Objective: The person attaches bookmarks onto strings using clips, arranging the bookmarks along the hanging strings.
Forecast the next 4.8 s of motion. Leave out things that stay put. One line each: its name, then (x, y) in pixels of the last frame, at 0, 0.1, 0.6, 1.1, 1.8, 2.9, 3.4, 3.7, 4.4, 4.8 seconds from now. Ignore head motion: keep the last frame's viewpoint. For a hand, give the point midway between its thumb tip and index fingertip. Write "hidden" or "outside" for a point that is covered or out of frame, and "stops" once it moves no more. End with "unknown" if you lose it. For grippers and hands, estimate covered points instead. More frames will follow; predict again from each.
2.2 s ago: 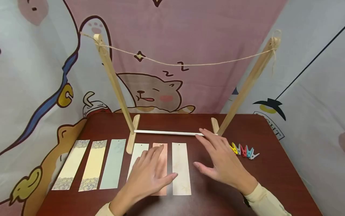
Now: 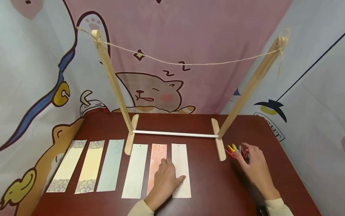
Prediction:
cream bookmark: (181, 169) (181, 169) (181, 170) (185, 169) (182, 167) (188, 157) (195, 150) (197, 147) (204, 138) (206, 135)
salmon pink bookmark: (156, 163) (156, 163) (154, 165) (158, 168) (160, 164) (156, 183) stops
gray clothespin: (256, 157) (256, 156) (255, 156) (256, 156) (257, 157) (263, 156) (263, 144) (261, 140) (257, 123) (254, 114)
left hand: (182, 172) (181, 171) (181, 172) (181, 172) (179, 171) (186, 161) (191, 156) (193, 152) (200, 143) (201, 140)
right hand: (244, 148) (247, 148) (255, 150) (256, 153) (260, 160) (267, 156) (266, 144) (267, 138) (265, 120) (260, 110)

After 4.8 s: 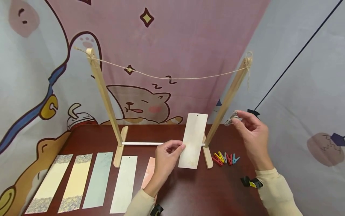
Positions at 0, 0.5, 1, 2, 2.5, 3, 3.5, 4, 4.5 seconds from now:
cream bookmark: (193, 141) (198, 132) (200, 128) (205, 121) (209, 118) (211, 114) (213, 112) (215, 109) (216, 107)
gray clothespin: (232, 119) (231, 105) (230, 98) (231, 84) (233, 76) (233, 69) (230, 67) (228, 70) (226, 74)
left hand: (188, 146) (193, 137) (195, 132) (200, 127) (204, 123) (206, 119) (208, 116) (210, 114) (210, 113)
right hand: (238, 116) (239, 102) (238, 94) (240, 79) (242, 71) (242, 63) (239, 61) (235, 65) (234, 67)

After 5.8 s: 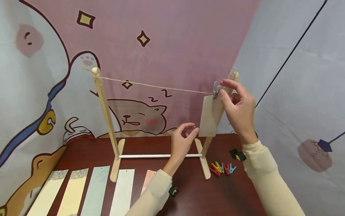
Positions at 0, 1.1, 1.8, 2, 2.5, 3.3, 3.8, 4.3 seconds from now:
salmon pink bookmark: (148, 179) (148, 179) (148, 179) (148, 179) (148, 179) (152, 192) stops
left hand: (200, 128) (178, 149) (166, 161) (163, 165) (155, 174) (151, 191) (149, 197) (149, 198)
right hand: (226, 86) (232, 105) (232, 121) (233, 127) (237, 137) (234, 151) (234, 158) (234, 164)

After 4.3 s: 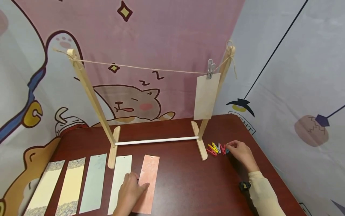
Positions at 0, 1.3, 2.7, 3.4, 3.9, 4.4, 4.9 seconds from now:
salmon pink bookmark: (148, 182) (147, 171) (157, 150) (158, 138) (163, 131) (169, 125) (177, 119)
blue clothespin: (227, 149) (230, 147) (222, 125) (214, 116) (207, 105) (203, 97) (202, 88)
left hand: (147, 184) (146, 171) (153, 155) (154, 143) (159, 136) (164, 130) (171, 125)
right hand: (232, 146) (237, 144) (230, 122) (222, 112) (214, 102) (210, 93) (209, 84)

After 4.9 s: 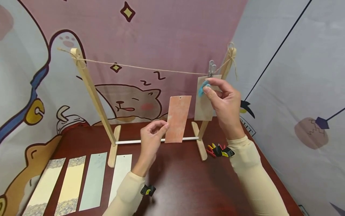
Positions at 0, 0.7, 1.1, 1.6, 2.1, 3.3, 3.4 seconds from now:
salmon pink bookmark: (177, 119) (181, 113) (182, 109) (182, 105) (183, 104) (187, 101) (187, 101)
blue clothespin: (203, 88) (199, 75) (198, 70) (197, 65) (194, 66) (191, 71) (192, 71)
left hand: (172, 125) (175, 119) (176, 115) (176, 111) (178, 110) (181, 106) (182, 106)
right hand: (210, 84) (206, 71) (204, 64) (203, 59) (199, 61) (195, 64) (196, 63)

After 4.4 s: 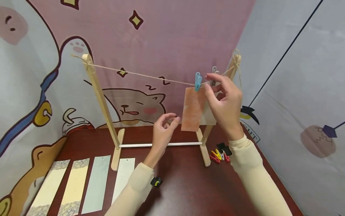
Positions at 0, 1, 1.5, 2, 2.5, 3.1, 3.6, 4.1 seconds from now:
pale greenish-white bookmark: (122, 176) (122, 176) (122, 176) (122, 176) (122, 176) (122, 176) (127, 183) (127, 183)
left hand: (181, 118) (159, 139) (149, 153) (141, 163) (135, 170) (130, 178) (126, 185) (126, 189)
right hand: (210, 80) (219, 98) (223, 106) (226, 116) (227, 125) (226, 134) (227, 141) (230, 147)

